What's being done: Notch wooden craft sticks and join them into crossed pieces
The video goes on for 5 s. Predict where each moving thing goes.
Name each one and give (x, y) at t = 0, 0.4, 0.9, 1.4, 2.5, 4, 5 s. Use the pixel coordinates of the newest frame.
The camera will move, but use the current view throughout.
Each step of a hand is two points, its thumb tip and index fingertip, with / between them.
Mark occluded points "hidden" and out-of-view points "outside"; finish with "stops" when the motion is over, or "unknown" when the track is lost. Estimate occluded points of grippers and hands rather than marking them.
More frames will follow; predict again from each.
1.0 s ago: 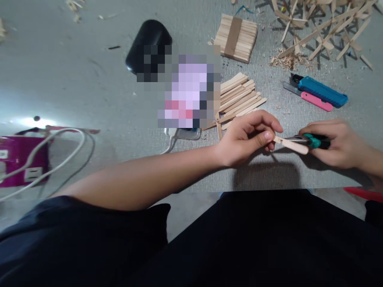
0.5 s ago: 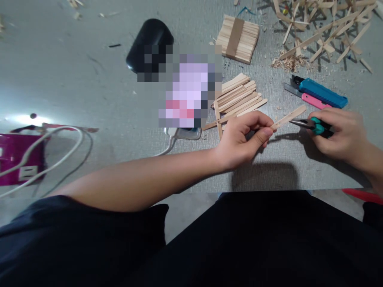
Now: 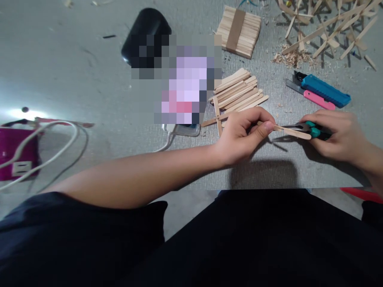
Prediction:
green-handled needle-nose pliers: (308, 128) (307, 131) (308, 132) (308, 132) (308, 133) (308, 138) (308, 118)
notched wooden craft stick: (284, 130) (283, 131) (282, 132) (284, 131) (284, 132) (285, 142) (282, 117)
left hand: (281, 124)/(271, 134) (286, 125)/(272, 133) (282, 128)/(274, 136) (279, 124)/(274, 133) (277, 128)/(276, 134) (286, 134)/(274, 144) (280, 126)/(277, 140)
right hand: (308, 135)/(299, 131) (308, 138)/(297, 131) (307, 140)/(296, 135) (308, 139)/(298, 133) (308, 139)/(299, 136) (309, 143)/(304, 143) (306, 122)/(298, 115)

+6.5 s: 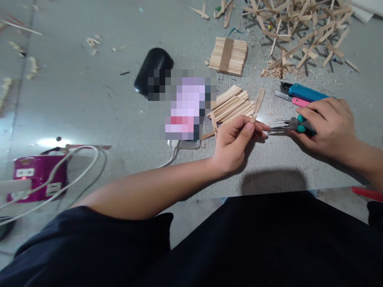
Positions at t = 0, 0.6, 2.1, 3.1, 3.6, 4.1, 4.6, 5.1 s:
green-handled needle-nose pliers: (297, 124) (298, 127) (299, 144) (301, 135) (301, 131) (301, 121) (299, 132) (298, 135)
notched wooden craft stick: (256, 113) (267, 125) (276, 161) (275, 142) (272, 135) (269, 132) (273, 135) (274, 140)
left hand: (259, 122)/(261, 133) (266, 133)/(269, 140) (266, 165)/(272, 156) (267, 146)/(263, 143) (270, 136)/(258, 143) (266, 133)/(256, 141) (272, 136)/(264, 142) (270, 138)/(265, 143)
right hand: (288, 133)/(293, 114) (287, 138)/(292, 122) (293, 147)/(291, 140) (295, 141)/(298, 133) (297, 130)/(299, 129) (298, 122)/(298, 114) (290, 138)/(293, 133) (290, 144)/(295, 141)

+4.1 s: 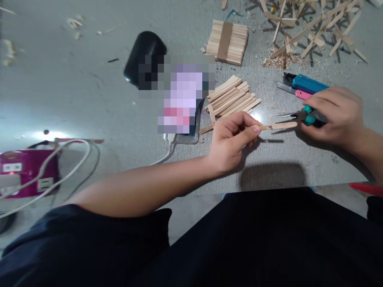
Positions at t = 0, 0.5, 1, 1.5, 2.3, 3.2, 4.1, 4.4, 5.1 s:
green-handled needle-nose pliers: (304, 116) (301, 127) (301, 131) (302, 133) (307, 122) (292, 125) stops
notched wooden craft stick: (272, 127) (276, 130) (277, 136) (279, 140) (284, 138) (284, 138) (294, 120) (298, 119) (313, 103)
notched wooden craft stick: (212, 117) (212, 117) (212, 117) (212, 117) (212, 117) (212, 117) (216, 119) (227, 122) (338, 123)
left hand: (268, 127)/(257, 136) (275, 131)/(265, 137) (273, 133)/(267, 139) (275, 139)/(268, 140) (278, 144)/(270, 151) (274, 148)/(270, 153) (221, 125)/(207, 128) (221, 122)/(217, 126) (281, 126)/(265, 130)
right hand: (301, 117)/(301, 108) (292, 133)/(295, 128) (292, 140)/(298, 137) (295, 144)/(297, 139) (299, 128)/(302, 127) (286, 135)/(287, 119) (307, 123)/(303, 126) (307, 125)/(303, 125) (327, 106)/(318, 106)

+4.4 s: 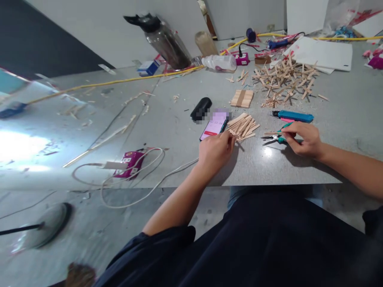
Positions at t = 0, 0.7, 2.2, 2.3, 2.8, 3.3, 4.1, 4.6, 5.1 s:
notched wooden craft stick: (277, 132) (283, 122) (285, 125) (281, 119) (273, 126) (272, 128) (278, 123) (276, 154) (273, 155)
notched wooden craft stick: (233, 135) (257, 128) (262, 127) (261, 126) (262, 129) (266, 131) (258, 131) stops
notched wooden craft stick: hidden hidden hidden (277, 128) (270, 133) (270, 136) (266, 133) stops
left hand: (232, 139)/(230, 143) (260, 132)/(256, 140) (259, 131)/(255, 131) (258, 130)/(255, 131) (260, 131)/(256, 134) (263, 136)/(262, 138) (258, 125)/(255, 134) stops
right hand: (284, 136)/(281, 136) (290, 122)/(287, 123) (291, 142)/(293, 145) (284, 136)/(287, 138) (277, 140)/(279, 143) (276, 142)/(277, 145) (283, 135)/(277, 136) (278, 155)/(275, 158) (275, 152)/(274, 156)

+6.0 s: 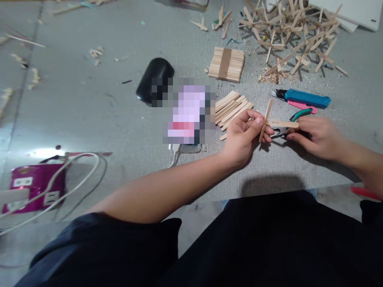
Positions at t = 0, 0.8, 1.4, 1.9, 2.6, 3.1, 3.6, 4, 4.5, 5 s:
notched wooden craft stick: (288, 135) (289, 133) (288, 130) (290, 131) (286, 126) (287, 126) (283, 136) (282, 140) stops
notched wooden craft stick: (265, 122) (274, 129) (278, 132) (280, 136) (276, 129) (281, 140) stops
notched wooden craft stick: (277, 124) (286, 133) (290, 133) (290, 131) (289, 129) (294, 129) (292, 136) (291, 138) stops
left hand: (270, 115)/(259, 123) (279, 122)/(267, 128) (285, 127)/(269, 136) (293, 131)/(273, 136) (284, 122)/(268, 130) (287, 136)/(277, 139) (294, 147)/(280, 147) (293, 145)/(277, 149) (294, 147)/(279, 149) (297, 147)/(277, 149)
right hand: (287, 136)/(290, 140) (286, 139)/(283, 135) (285, 139)/(282, 121) (288, 135)/(284, 138) (293, 136)/(284, 118) (290, 136)/(285, 138) (287, 144)/(283, 145) (287, 146)/(281, 147) stops

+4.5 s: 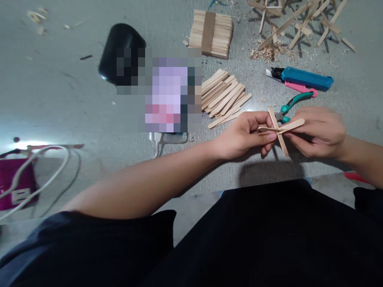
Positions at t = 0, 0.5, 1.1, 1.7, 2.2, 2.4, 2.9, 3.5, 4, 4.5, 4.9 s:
notched wooden craft stick: (276, 130) (275, 127) (269, 126) (273, 125) (280, 128) (278, 127) (280, 126) (345, 37) outside (343, 21) (344, 21)
notched wooden craft stick: (278, 132) (278, 130) (275, 129) (281, 123) (287, 133) (283, 132) (280, 128) (338, 41) outside (336, 27) (337, 27)
notched wooden craft stick: (286, 128) (286, 126) (281, 122) (285, 123) (284, 122) (279, 119) (276, 119) (338, 31) outside (343, 15) (344, 15)
left hand: (291, 136)/(274, 138) (295, 135)/(272, 138) (290, 134)/(274, 143) (284, 139)/(274, 126) (279, 141)/(271, 127) (280, 133)/(271, 132) (280, 130)/(272, 132) (261, 117)/(262, 111) (260, 117)/(261, 119) (261, 119)/(263, 122) (260, 123)/(263, 125)
right hand: (282, 136)/(275, 137) (282, 137)/(277, 138) (281, 130)/(275, 133) (288, 126)/(282, 126) unknown

